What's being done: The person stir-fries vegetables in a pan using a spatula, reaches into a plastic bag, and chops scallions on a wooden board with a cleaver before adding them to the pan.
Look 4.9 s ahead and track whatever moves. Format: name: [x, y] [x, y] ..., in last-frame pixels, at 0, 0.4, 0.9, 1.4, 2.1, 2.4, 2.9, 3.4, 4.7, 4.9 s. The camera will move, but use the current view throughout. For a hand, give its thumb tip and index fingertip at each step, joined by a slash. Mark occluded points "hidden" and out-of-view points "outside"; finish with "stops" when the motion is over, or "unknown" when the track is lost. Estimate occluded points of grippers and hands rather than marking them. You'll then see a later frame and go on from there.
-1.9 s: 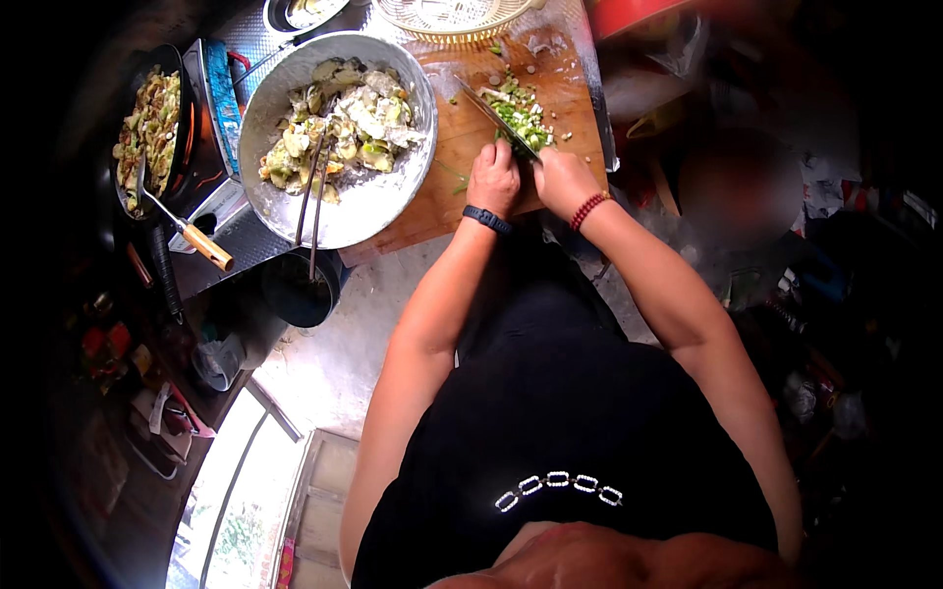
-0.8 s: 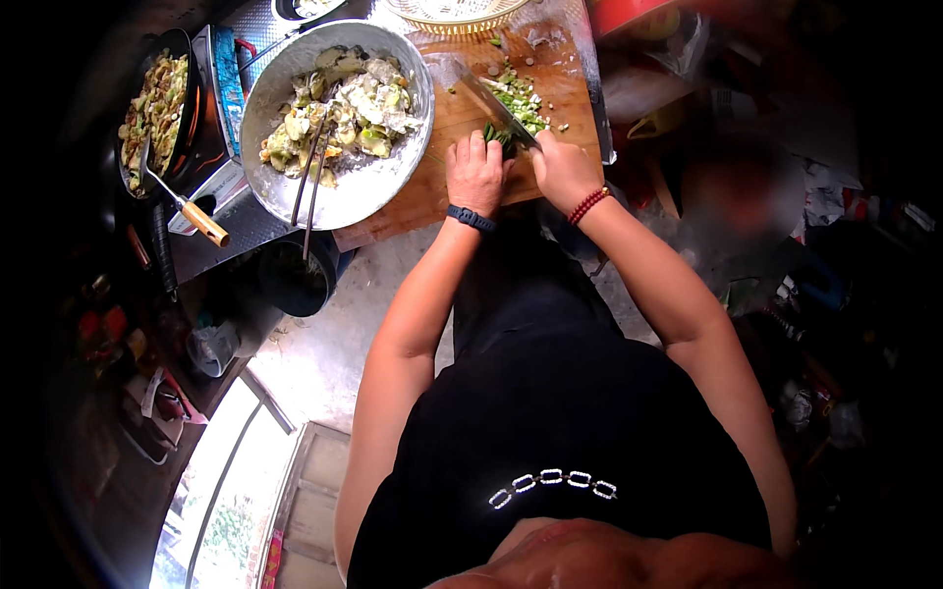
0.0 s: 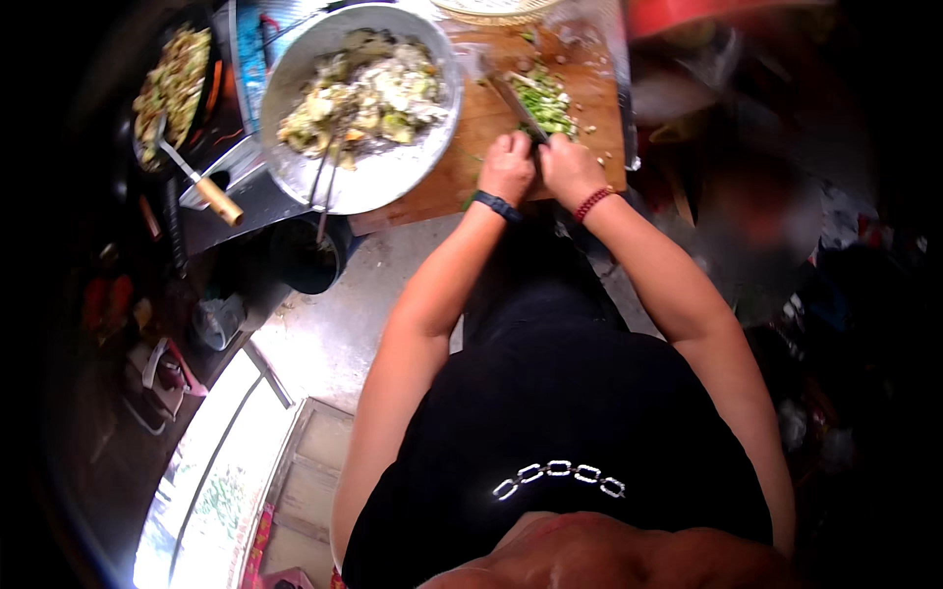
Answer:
steel cleaver: [514, 103] [526, 123] [532, 129] [542, 128] [529, 123] [511, 128] [510, 126] [550, 139] [523, 139] [534, 156]
chopped green scallions: [539, 110] [548, 116] [557, 119] [544, 119] stops
right hand: [551, 156]/[562, 162] [558, 169]/[570, 172] [560, 169]/[570, 169] [575, 182]/[586, 184] [559, 175]/[571, 179] [544, 170]/[557, 173] [548, 178]/[559, 181] [589, 196]/[594, 181] [568, 194]/[573, 186] [583, 212]/[585, 203]

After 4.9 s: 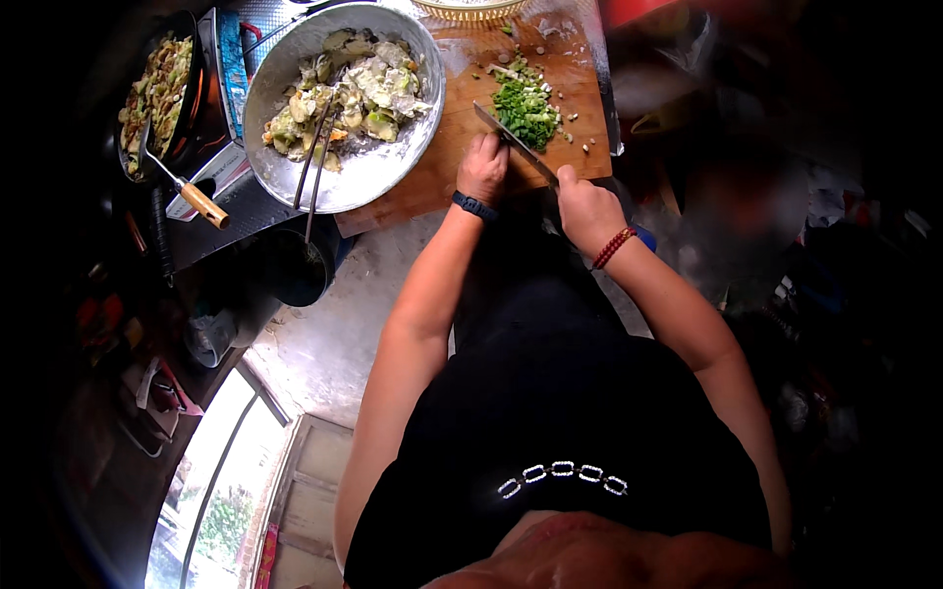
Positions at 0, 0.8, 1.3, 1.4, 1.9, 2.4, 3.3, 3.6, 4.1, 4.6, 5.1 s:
steel cleaver: [514, 141] [504, 133] [501, 141] [511, 138] [510, 147] [502, 155] [496, 149] [607, 166] [556, 157] [515, 113] [533, 112]
chopped green scallions: [525, 107] [527, 111] [526, 115] [526, 111] [526, 112] [524, 115] [524, 114] [524, 114] [520, 96] [446, 98] [250, 82]
left hand: [502, 157]/[504, 149] [499, 167]/[498, 167] [492, 175]/[495, 169] [488, 176]/[492, 170] [485, 174]/[490, 166] [483, 187]/[485, 181] [473, 195]/[475, 192] [494, 154]/[493, 150] [543, 124]/[513, 105] [405, 80]/[420, 74] [223, 69]/[223, 73]
right hand: [567, 193]/[569, 184] [547, 185]/[552, 180] [549, 191]/[552, 184] [555, 191]/[556, 183] [553, 193]/[560, 189] [552, 201]/[555, 195] [541, 193]/[551, 189] [609, 201]/[608, 204] [552, 199]/[553, 199] [541, 172]/[539, 172] [548, 169]/[554, 168]

